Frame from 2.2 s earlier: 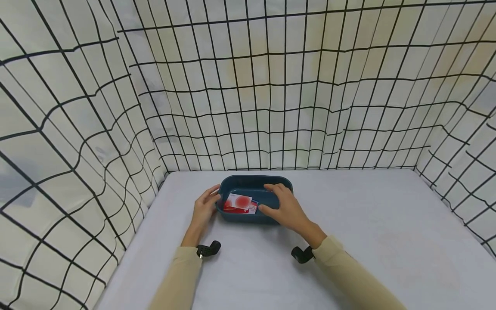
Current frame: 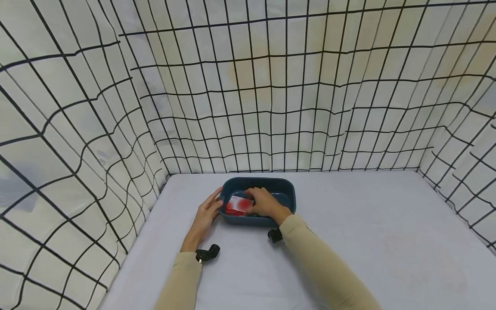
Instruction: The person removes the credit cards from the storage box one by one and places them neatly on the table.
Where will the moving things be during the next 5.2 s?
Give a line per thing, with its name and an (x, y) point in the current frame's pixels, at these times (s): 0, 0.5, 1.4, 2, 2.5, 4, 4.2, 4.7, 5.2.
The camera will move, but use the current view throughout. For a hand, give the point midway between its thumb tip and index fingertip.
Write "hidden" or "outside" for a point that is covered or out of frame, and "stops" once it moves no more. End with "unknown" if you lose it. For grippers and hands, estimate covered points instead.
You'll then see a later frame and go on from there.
white card with red circles: (240, 204) (241, 204) (241, 200) (243, 193) (248, 186) (277, 188) (280, 189) (287, 187) (296, 184)
right hand: (235, 202) (236, 202) (237, 201) (241, 188) (247, 184) (276, 184) (279, 184) (286, 184) (294, 181)

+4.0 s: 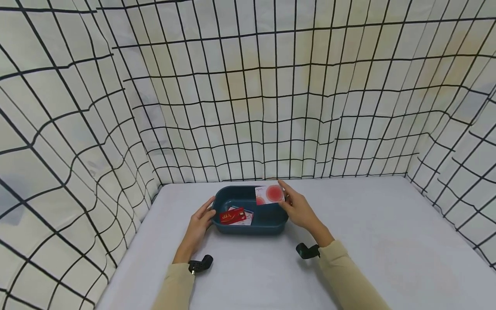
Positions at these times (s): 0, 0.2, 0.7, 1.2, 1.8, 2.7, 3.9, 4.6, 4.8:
white card with red circles: (270, 195) (273, 195) (280, 193) (288, 190) (299, 188) (313, 191) (319, 200) stops
right hand: (268, 191) (272, 191) (278, 191) (286, 188) (298, 187) (310, 190) (317, 197) stops

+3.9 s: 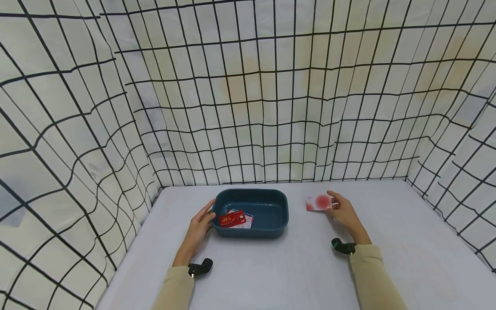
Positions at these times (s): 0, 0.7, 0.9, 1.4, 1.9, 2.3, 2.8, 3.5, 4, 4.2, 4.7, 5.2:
white card with red circles: (319, 203) (318, 203) (317, 201) (313, 198) (310, 196) stops
right hand: (317, 200) (317, 201) (316, 199) (311, 196) (308, 194) stops

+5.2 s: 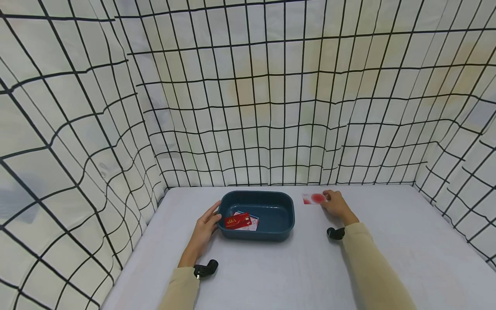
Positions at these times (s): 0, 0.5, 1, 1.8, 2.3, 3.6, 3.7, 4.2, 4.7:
right hand: (313, 198) (315, 197) (288, 192) (240, 207) (232, 212) (235, 219) (235, 219) (237, 217) (238, 215)

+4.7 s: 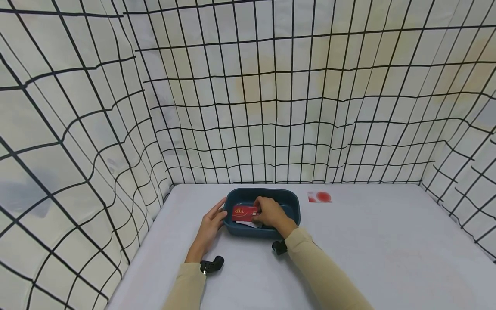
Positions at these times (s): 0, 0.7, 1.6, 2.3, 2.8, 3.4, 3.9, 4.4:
red VIP card: (246, 214) (248, 207) (248, 202) (247, 198) (249, 196) (260, 196) (273, 195) (282, 194)
right hand: (243, 212) (245, 206) (243, 197) (243, 195) (247, 193) (259, 192) (272, 191) (279, 189)

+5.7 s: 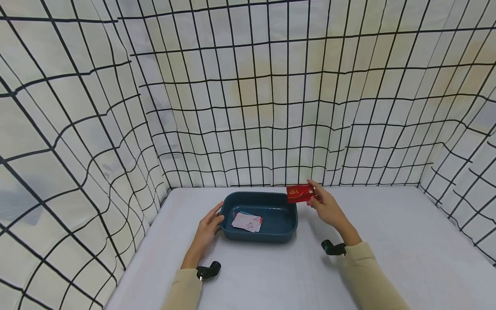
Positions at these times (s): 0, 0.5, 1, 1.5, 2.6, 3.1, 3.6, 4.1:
red VIP card: (300, 193) (308, 194) (320, 196) (333, 200) (345, 204) (345, 204) (344, 203) (342, 200)
right hand: (299, 189) (307, 189) (319, 191) (332, 198) (344, 201) (346, 202) (345, 200) (343, 197)

